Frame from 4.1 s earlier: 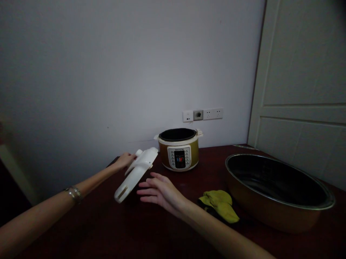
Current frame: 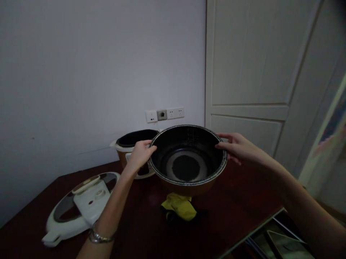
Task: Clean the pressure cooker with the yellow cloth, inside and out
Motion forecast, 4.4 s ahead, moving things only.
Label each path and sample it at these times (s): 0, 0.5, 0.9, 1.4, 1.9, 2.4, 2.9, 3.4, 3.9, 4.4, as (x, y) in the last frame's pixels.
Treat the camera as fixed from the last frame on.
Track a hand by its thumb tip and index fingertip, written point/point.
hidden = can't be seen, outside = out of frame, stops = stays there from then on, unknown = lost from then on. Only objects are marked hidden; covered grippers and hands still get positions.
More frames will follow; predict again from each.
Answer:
orange inner pot with black lining: (188, 160) (141, 187) (129, 198) (132, 209) (134, 207) (139, 207) stops
yellow and grey cloth: (180, 206) (180, 206) (180, 206) (180, 206) (179, 208) (189, 170) (188, 154) (157, 152) (124, 152) (122, 160)
left hand: (155, 148)/(158, 146) (116, 164)/(118, 164) unknown
right hand: (215, 146)/(210, 136) (171, 164)/(168, 159) (159, 174)/(157, 169) (160, 180)/(158, 177) (178, 207)/(172, 190) (197, 163)/(195, 163) (195, 146)/(192, 147) (171, 134)/(163, 140) (148, 142)/(145, 128) (155, 135)/(156, 143)

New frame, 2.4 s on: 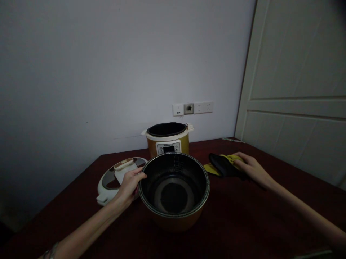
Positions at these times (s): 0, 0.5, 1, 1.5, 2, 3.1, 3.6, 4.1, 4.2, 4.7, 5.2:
yellow and grey cloth: (224, 165) (226, 149) (205, 139) (181, 136) (172, 147) (175, 140) (169, 137) (166, 141) (165, 137) (175, 140) (170, 187)
left hand: (148, 176)/(151, 170) (150, 176)/(152, 173) (148, 157)/(145, 166) (172, 140)/(171, 132) (161, 132)/(164, 129) (148, 127)/(150, 120) (146, 128)/(148, 122) (137, 136)/(144, 133) (146, 128)/(152, 130) (160, 128)/(164, 133) (162, 160)/(158, 158)
right hand: (233, 160)/(230, 160) (233, 141)/(229, 142) (212, 125)/(200, 130) (191, 130)/(183, 117) (192, 125)/(191, 134) (200, 117)/(191, 122) (191, 132)/(191, 127) (197, 124)/(194, 129) (189, 124)/(186, 130) (178, 141)/(174, 132) (175, 186)/(166, 188)

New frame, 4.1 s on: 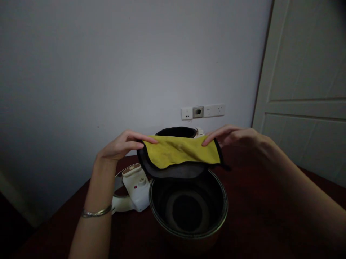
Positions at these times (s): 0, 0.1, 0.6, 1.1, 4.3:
yellow and grey cloth: (180, 155) (178, 151) (188, 151) (182, 202) (170, 215)
left hand: (147, 146)/(154, 142) (157, 139)/(162, 139) (171, 137)/(175, 142) (172, 169)/(167, 166) (173, 166)/(171, 168)
right hand: (213, 133)/(209, 138) (204, 134)/(200, 139) (190, 151)/(185, 141) (186, 198)/(176, 200) (189, 227)/(173, 231)

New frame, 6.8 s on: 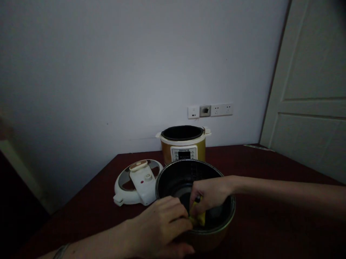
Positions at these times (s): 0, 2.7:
yellow and grey cloth: (198, 213) (205, 188)
left hand: (195, 258)/(193, 232) (163, 178)/(167, 175)
right hand: (194, 218)/(192, 222) (214, 193)/(209, 192)

